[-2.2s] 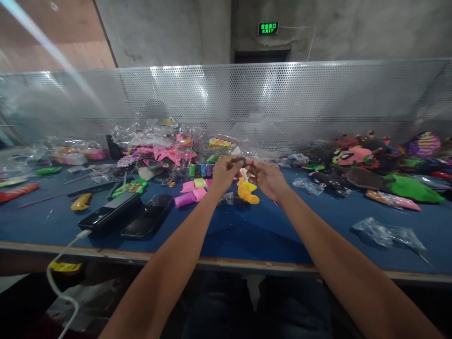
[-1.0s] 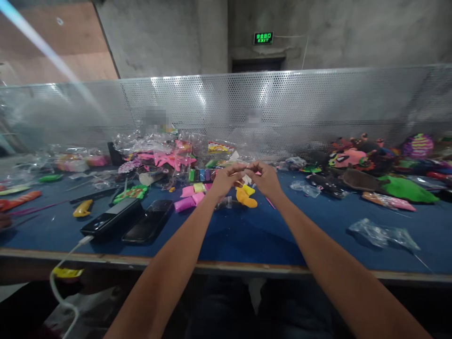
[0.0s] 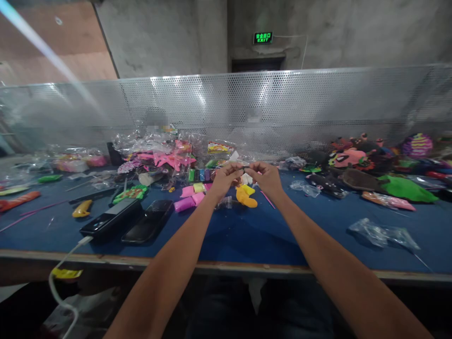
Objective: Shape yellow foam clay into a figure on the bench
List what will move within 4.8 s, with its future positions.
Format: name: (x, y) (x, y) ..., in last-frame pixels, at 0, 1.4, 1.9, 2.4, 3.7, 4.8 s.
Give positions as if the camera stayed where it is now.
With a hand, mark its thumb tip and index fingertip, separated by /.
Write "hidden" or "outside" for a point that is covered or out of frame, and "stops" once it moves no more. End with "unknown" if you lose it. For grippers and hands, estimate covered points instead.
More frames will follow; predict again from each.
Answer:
small dark clay lump: (246, 168) (237, 241) (236, 238) (234, 236) (237, 250) (230, 258)
left hand: (245, 171)/(243, 168) (249, 236)/(251, 241) (233, 236)/(244, 244) (244, 234)/(250, 236) (259, 244)/(263, 249) (254, 245)/(259, 249)
right hand: (245, 169)/(249, 172) (268, 252)/(254, 243) (277, 250)/(259, 248) (277, 243)/(258, 238) (269, 249)/(261, 251) (259, 243)/(261, 257)

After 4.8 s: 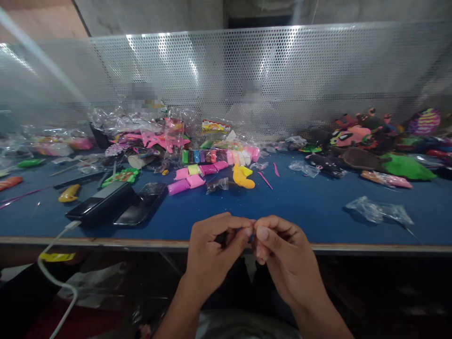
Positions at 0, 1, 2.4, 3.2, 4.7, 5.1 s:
small dark clay lump: (223, 239) (224, 240) (223, 222) (224, 223) hidden (216, 213)
left hand: (248, 226)/(254, 230) (239, 228)/(250, 234) (246, 210)/(248, 214) (242, 214)/(247, 220) (237, 223)/(234, 228) (221, 194)/(220, 214)
right hand: (254, 224)/(256, 238) (245, 231)/(245, 233) (257, 212)/(248, 214) (251, 218)/(243, 215) (261, 232)/(266, 242) (269, 193)/(274, 216)

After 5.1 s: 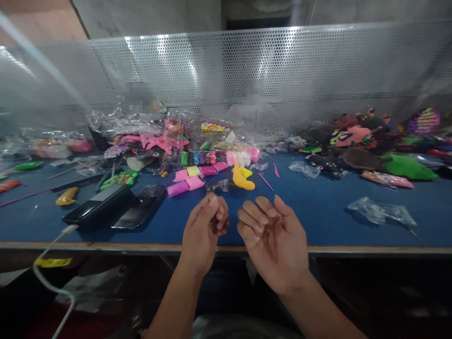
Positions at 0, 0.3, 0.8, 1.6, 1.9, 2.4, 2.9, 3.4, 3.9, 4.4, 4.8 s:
yellow foam clay figure: (242, 179) (242, 179) (242, 179) (242, 179) (243, 178) (239, 159) (234, 164) (243, 163) (243, 166) (255, 162) (268, 162)
small dark clay lump: (215, 217) (220, 210) (224, 200) hidden hidden hidden (241, 194) stops
left hand: (220, 197)/(219, 218) (222, 202)/(221, 199) (230, 209)/(223, 177) (240, 160)/(234, 162) (243, 173)/(230, 177) (236, 149)/(237, 148) (234, 139)/(231, 149) (241, 141)/(246, 145) (237, 140)/(249, 149) (245, 147)/(248, 144) (257, 153)/(257, 152)
right hand: (270, 195)/(274, 219) (270, 196)/(273, 220) (230, 215)/(221, 202) (254, 159)/(251, 161) (252, 166)/(247, 167) (246, 166)/(251, 175) (245, 159)/(246, 170) (235, 162)/(240, 162) (236, 157)/(240, 159) (256, 144)/(248, 151) (274, 137)/(261, 153)

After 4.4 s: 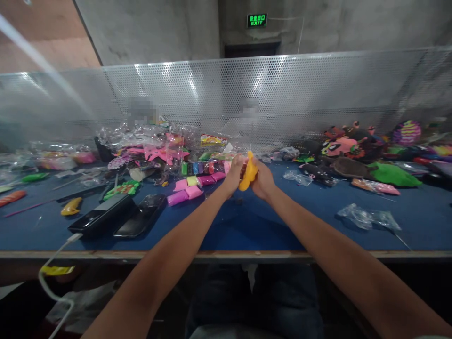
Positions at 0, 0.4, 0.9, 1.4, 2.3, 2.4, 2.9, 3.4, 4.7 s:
yellow foam clay figure: (248, 172) (259, 173) (249, 174) (246, 173) (239, 169) stops
long pink sculpting tool: (262, 191) (262, 191) (262, 191) (262, 191) (262, 191) (262, 191) (262, 191) (262, 191) (259, 163)
left hand: (241, 158)/(245, 155) (252, 163)/(253, 162) (251, 174)/(257, 169) (248, 161)/(255, 173) (237, 156)/(250, 165) (232, 155)/(245, 160) (235, 153)/(241, 162) (240, 156)/(241, 165) (243, 170)/(241, 163)
right hand: (251, 155)/(244, 162) (268, 149)/(256, 163) (254, 152)/(243, 164) (248, 156)/(245, 165) (265, 155)/(264, 161) (271, 164)/(274, 169) (257, 183)/(264, 187) (271, 177)/(273, 177) (249, 161)/(253, 166)

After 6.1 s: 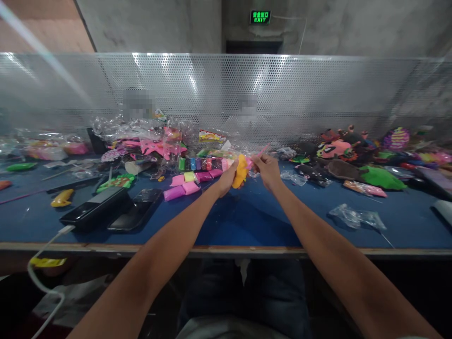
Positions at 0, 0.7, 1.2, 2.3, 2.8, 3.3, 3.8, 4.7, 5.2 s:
long pink sculpting tool: (259, 153) (256, 157) (259, 155) (260, 156) (258, 158) (250, 161) (252, 159) (258, 157) (250, 163)
right hand: (249, 154)/(253, 166) (246, 158)/(252, 166) (248, 155)/(253, 165) (248, 157)/(254, 165) (242, 161)/(249, 168) stops

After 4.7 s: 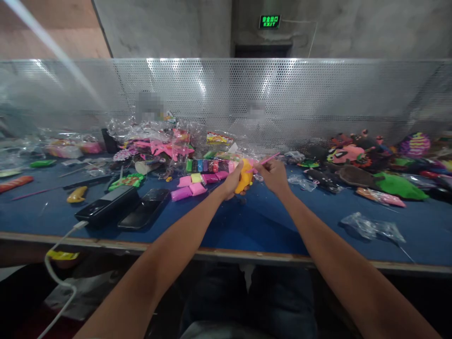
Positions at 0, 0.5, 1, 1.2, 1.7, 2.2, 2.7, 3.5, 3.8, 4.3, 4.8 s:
long pink sculpting tool: (267, 160) (258, 165) (265, 160) (260, 164) (262, 162) (268, 159) (268, 161) (264, 163) (271, 160) (265, 160) (271, 160)

